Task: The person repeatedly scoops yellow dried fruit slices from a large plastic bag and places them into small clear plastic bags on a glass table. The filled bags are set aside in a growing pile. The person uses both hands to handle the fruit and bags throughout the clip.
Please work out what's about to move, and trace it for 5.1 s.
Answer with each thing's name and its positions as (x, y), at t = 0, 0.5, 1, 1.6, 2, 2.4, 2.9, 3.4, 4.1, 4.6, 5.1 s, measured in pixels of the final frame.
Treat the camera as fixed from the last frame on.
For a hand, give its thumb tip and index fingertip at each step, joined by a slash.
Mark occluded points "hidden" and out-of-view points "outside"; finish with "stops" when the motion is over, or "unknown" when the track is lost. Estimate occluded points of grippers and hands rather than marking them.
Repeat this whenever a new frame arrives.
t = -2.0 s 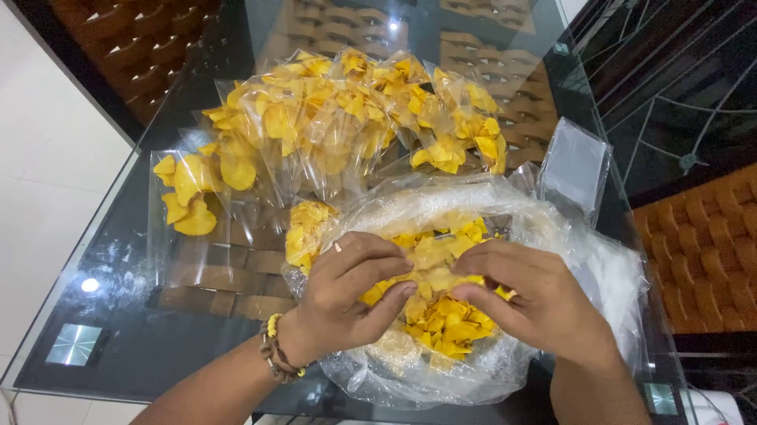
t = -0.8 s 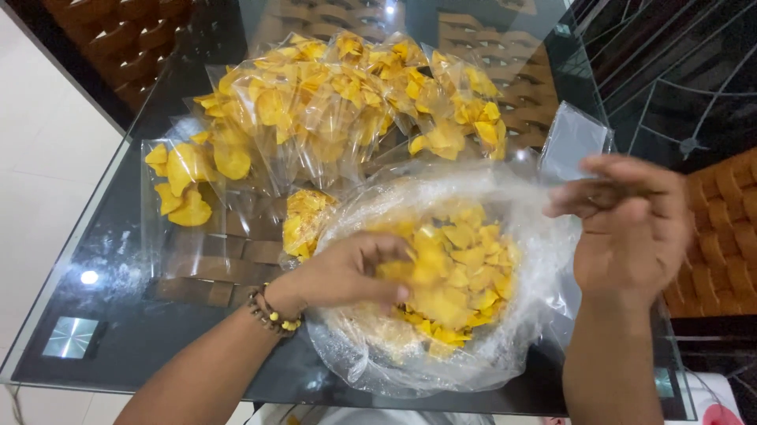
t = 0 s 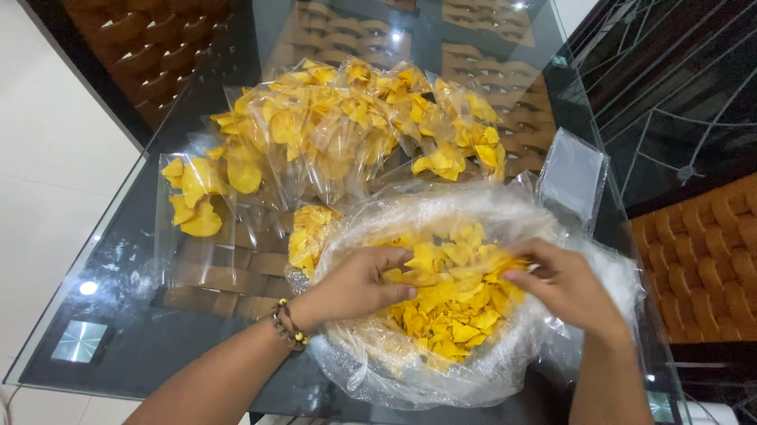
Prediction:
small clear plastic bag: (447, 260) (473, 260) (462, 260) (436, 229) (408, 206) (407, 199) (430, 244) (438, 260) (579, 74) (426, 126) (426, 126)
handful of yellow fruit slices: (511, 266) (568, 215) (520, 223) hidden hidden hidden hidden hidden hidden hidden hidden
left hand: (412, 304)/(425, 275) (425, 306)/(436, 294) (425, 305)/(440, 281) (419, 275)/(425, 252) (405, 251)/(403, 215) (392, 240)/(385, 208) (418, 290)/(422, 258) (431, 304)/(437, 291) (447, 319)/(431, 313) (446, 317)/(426, 310) (444, 338)/(448, 295)
right hand: (503, 279)/(500, 256) (554, 219)/(576, 195) (520, 243)/(525, 229) (541, 240)/(532, 240) (416, 254)/(420, 252) (431, 289)/(426, 263) (472, 280)/(465, 252) (445, 303)/(446, 249) (591, 82)/(619, 79) (563, 233)/(557, 226) (634, 252)/(644, 224)

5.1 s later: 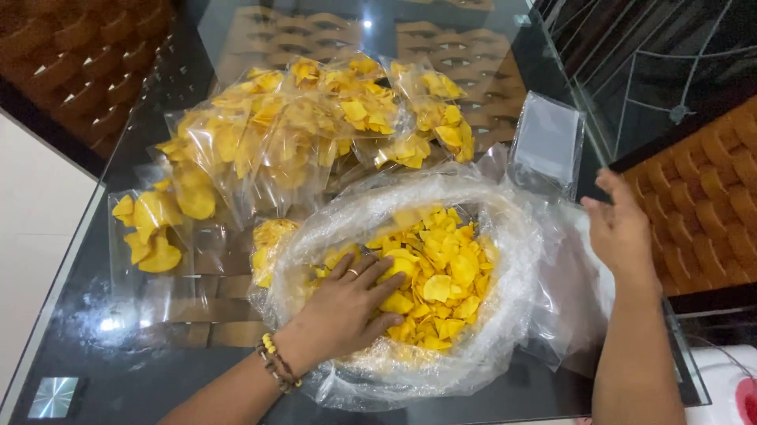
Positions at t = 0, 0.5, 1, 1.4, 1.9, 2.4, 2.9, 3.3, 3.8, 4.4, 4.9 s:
small clear plastic bag: hidden (551, 222) (570, 187) (411, 298) (401, 320) (402, 318) (401, 331) (392, 332) (377, 349) (382, 343) (418, 309)
left hand: (402, 320)/(406, 277) (403, 322)/(407, 278) (402, 323)/(406, 279) (411, 348)/(386, 219) (379, 290)/(407, 301) (398, 313)/(413, 309) (402, 295)/(414, 298) (405, 292)/(396, 311) (414, 313)/(399, 331) (410, 323)/(414, 316) (395, 287)/(399, 258)
right hand: (593, 204)/(601, 174) (561, 213)/(558, 210) (605, 201)/(607, 184) (478, 265)/(459, 262) (466, 298)/(448, 340) (433, 280)/(418, 269) (427, 293)/(456, 312) (460, 279)/(430, 283) (450, 291)/(430, 317) (418, 338)/(407, 328) (442, 297)/(429, 278)

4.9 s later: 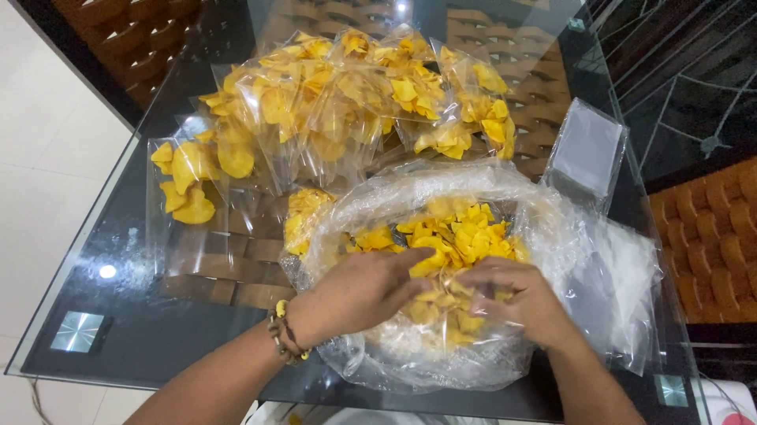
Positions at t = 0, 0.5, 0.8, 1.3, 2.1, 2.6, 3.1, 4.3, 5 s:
small clear plastic bag: (447, 309) (456, 311) (456, 298) (456, 294) (447, 268) (442, 272) (448, 274) (450, 269) (450, 264)
handful of yellow fruit slices: hidden hidden hidden hidden hidden hidden (532, 261) (502, 273) (489, 261)
left hand: (431, 284)/(434, 255) (427, 280)/(429, 247) (408, 267)/(407, 232) (466, 343)/(469, 259) (433, 281)/(436, 250) (426, 284)/(431, 254) (431, 281)/(435, 254) (444, 313)/(462, 255) (441, 297)/(458, 247)
right hand: (470, 300)/(458, 279) (474, 343)/(453, 303) (503, 323)/(467, 281) (472, 325)/(462, 265) (537, 255)/(511, 242) (445, 299)/(442, 274) (541, 262)/(534, 231) (503, 248)/(492, 238) (482, 268)/(493, 237)

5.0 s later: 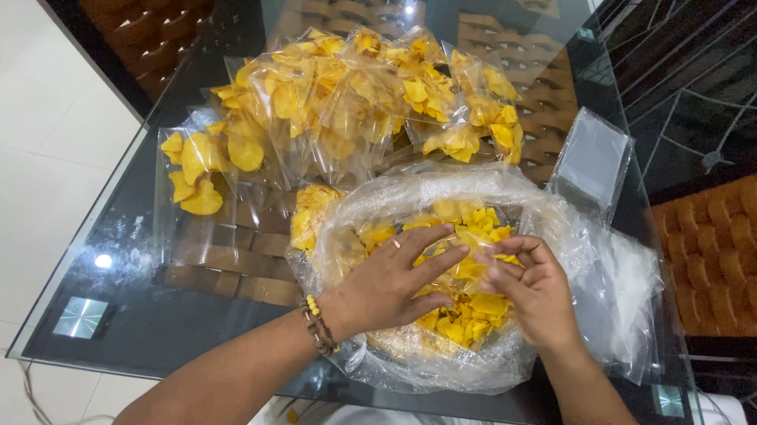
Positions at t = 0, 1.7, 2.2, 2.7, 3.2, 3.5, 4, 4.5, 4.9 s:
small clear plastic bag: (461, 267) (452, 234) (446, 191) (442, 191) (449, 210) (464, 228) (466, 232) (466, 238) (471, 241)
handful of yellow fruit slices: hidden hidden hidden hidden (486, 274) (618, 236) (582, 219) (575, 221) (576, 229)
left hand: (453, 300)/(474, 250) (426, 280)/(445, 240) (426, 254)/(424, 216) (420, 245)/(416, 216) (415, 248)/(419, 214) (416, 254)/(427, 220) (417, 258)/(425, 222) (416, 263)/(426, 227) (415, 265)/(427, 230)
right hand: (492, 272)/(504, 242) (675, 221)/(627, 221) (464, 303)/(450, 276) (407, 327)/(401, 273) (491, 283)/(471, 266) (625, 252)/(637, 233) (581, 222)/(607, 209) (546, 221)/(558, 202) (543, 231)/(561, 209)

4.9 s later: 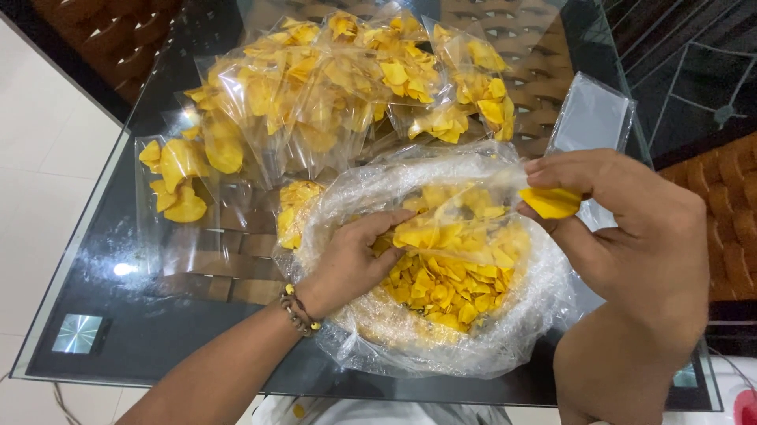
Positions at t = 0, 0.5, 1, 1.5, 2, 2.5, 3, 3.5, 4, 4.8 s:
small clear plastic bag: (455, 222) (455, 222) (452, 220) (427, 194) (423, 183) (434, 209) (454, 240) (451, 238) (460, 252) (454, 250)
handful of yellow fruit slices: (550, 201) (522, 199) (541, 182) hidden hidden hidden hidden hidden hidden hidden
handful of yellow fruit slices: hidden hidden hidden hidden hidden (493, 262) (580, 237) (495, 252) hidden hidden
left hand: (401, 251)/(411, 214) (405, 252)/(413, 216) (404, 252)/(414, 216) (407, 240)/(411, 210) (409, 241)/(399, 184) (408, 253)/(410, 197) (409, 257)/(418, 215) (412, 260)/(421, 217) (422, 276)/(436, 257) (426, 266)/(431, 266)
right hand: (518, 206)/(533, 181) (533, 218)/(544, 206) (584, 183)/(584, 188) (604, 184)/(635, 166) (451, 298)/(432, 255) (481, 268)/(460, 261) (595, 257)/(614, 238) (511, 271)/(496, 232) (498, 283)/(492, 217) (441, 277)/(445, 230)

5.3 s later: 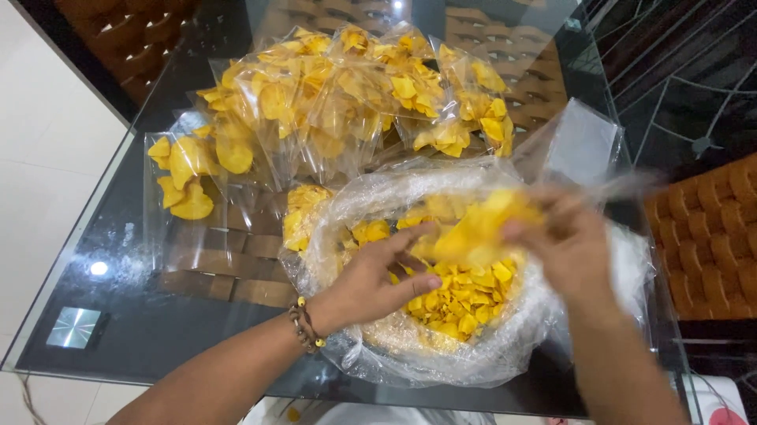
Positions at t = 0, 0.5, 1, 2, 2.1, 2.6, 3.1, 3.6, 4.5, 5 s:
small clear plastic bag: (497, 224) (401, 126) stops
small clear plastic bag: hidden hidden hidden (589, 260) (593, 258) (652, 288) (423, 322) (419, 339) (403, 345) (431, 339)
left hand: (439, 283)/(437, 227) (435, 282)/(438, 259) (435, 285)/(435, 242) (431, 289)/(429, 241) (431, 290)/(430, 243) (435, 263)/(448, 252) (416, 292)/(425, 308) (436, 302)/(401, 310) (437, 328)/(442, 300) (446, 362)/(486, 276)
right hand: (502, 220)/(516, 208) (478, 74)/(498, 37) (642, 200)/(613, 209) (583, 236)/(605, 214) (593, 230)/(613, 213) (666, 262)/(701, 233) (508, 273)/(471, 265) (458, 298)/(438, 278) (445, 325)/(438, 330) (455, 352)/(448, 352)

